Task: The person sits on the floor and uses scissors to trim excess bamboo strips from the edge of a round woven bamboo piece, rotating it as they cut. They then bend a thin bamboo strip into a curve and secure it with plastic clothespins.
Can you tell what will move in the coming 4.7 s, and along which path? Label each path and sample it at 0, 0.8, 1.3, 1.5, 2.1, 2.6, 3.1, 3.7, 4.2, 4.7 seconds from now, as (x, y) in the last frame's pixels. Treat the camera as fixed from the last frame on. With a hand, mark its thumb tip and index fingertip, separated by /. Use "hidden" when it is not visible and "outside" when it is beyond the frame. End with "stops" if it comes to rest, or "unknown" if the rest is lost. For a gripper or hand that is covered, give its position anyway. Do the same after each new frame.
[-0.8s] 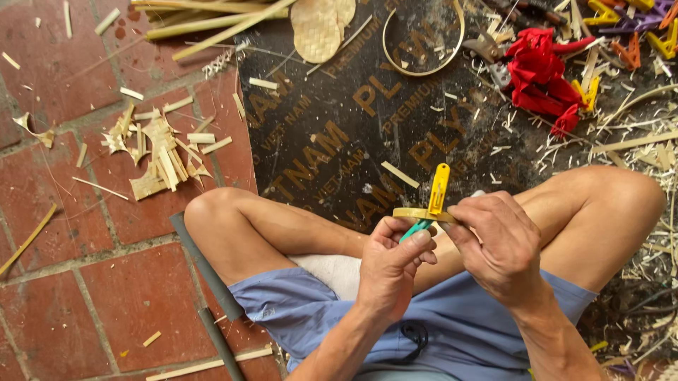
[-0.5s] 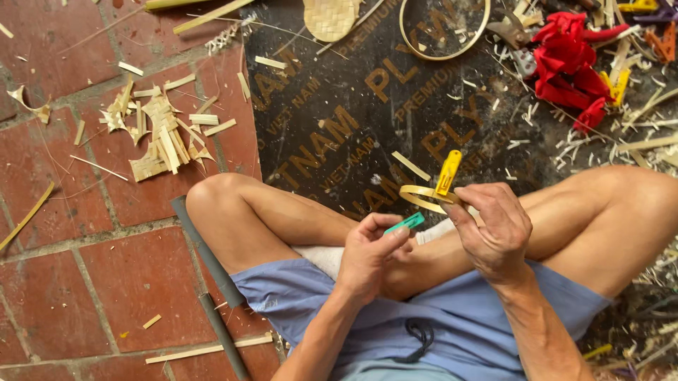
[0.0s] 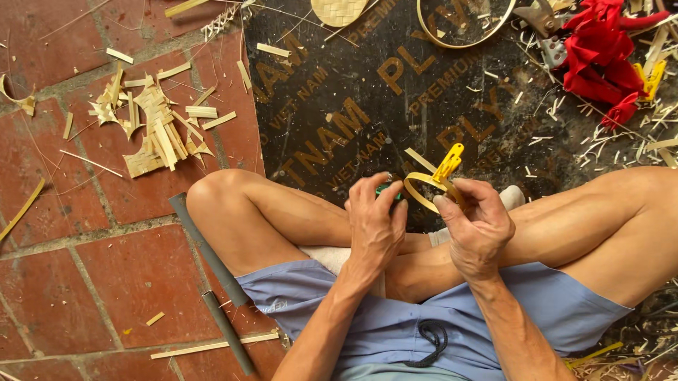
small bamboo strip ring: (432, 194) (358, 233) (349, 249) (348, 250) (345, 249) (344, 249) (350, 248) (354, 253) (353, 253) (349, 258)
teal plastic clothespin: (389, 192) (390, 183) (390, 183) (390, 183) (390, 183) (390, 183) (390, 183) (390, 183) (354, 230) (345, 247)
yellow plastic clothespin: (448, 163) (385, 257) (363, 283) (361, 282) (364, 276) (363, 272) (361, 281) (361, 291) stops
left hand: (404, 205)/(399, 183) (345, 258)/(355, 251) (332, 267)/(338, 263) (333, 267)/(336, 266) (341, 263)/(338, 249) (340, 267)/(340, 247) (345, 264)/(350, 258) (347, 272)/(339, 261) (347, 272)/(333, 259) (346, 273)/(332, 258)
right hand: (441, 202)/(458, 185) (431, 244)/(431, 218) (372, 252)/(360, 229) (370, 252)/(360, 230) (368, 250)/(361, 237) (369, 244)/(366, 232) (362, 253)/(363, 240) (375, 220)/(371, 202) (363, 224)/(352, 194) (356, 255)/(339, 202)

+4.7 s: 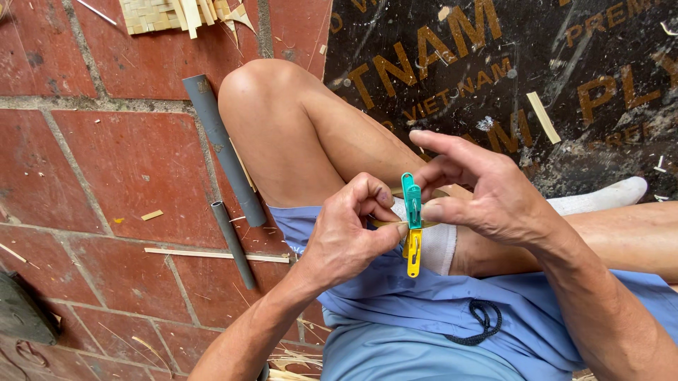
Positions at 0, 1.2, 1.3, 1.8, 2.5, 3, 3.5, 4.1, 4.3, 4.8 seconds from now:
small bamboo strip ring: (408, 212) (433, 244) (447, 256) (471, 286) (487, 328) (458, 316) (484, 323) (487, 284) (465, 249) (476, 273)
teal plastic clothespin: (412, 200) (461, 196) (461, 206) (480, 232) (510, 296) (481, 286) (478, 309) (450, 283) (420, 260) (433, 291)
yellow plastic clothespin: (413, 252) (464, 268) (478, 282) (518, 308) outside (479, 372) outside (470, 349) (459, 315) (475, 335)
left hand: (400, 227)/(386, 207) (411, 221)/(414, 205) (420, 232)/(423, 214) (452, 264)/(446, 244) (486, 357)/(487, 343) (459, 329)/(459, 310) (448, 334)/(452, 319) (438, 310)/(438, 299) (430, 297)/(433, 286) (438, 320)/(440, 311)
right hand: (422, 213)/(411, 140) (461, 228)/(471, 215) (467, 237)/(476, 221) (490, 260)/(505, 242) (504, 328)/(509, 323) (498, 324)/(513, 314) (490, 339)/(521, 341) (505, 330)/(536, 298) (462, 337)/(486, 285) (487, 372)/(482, 320)

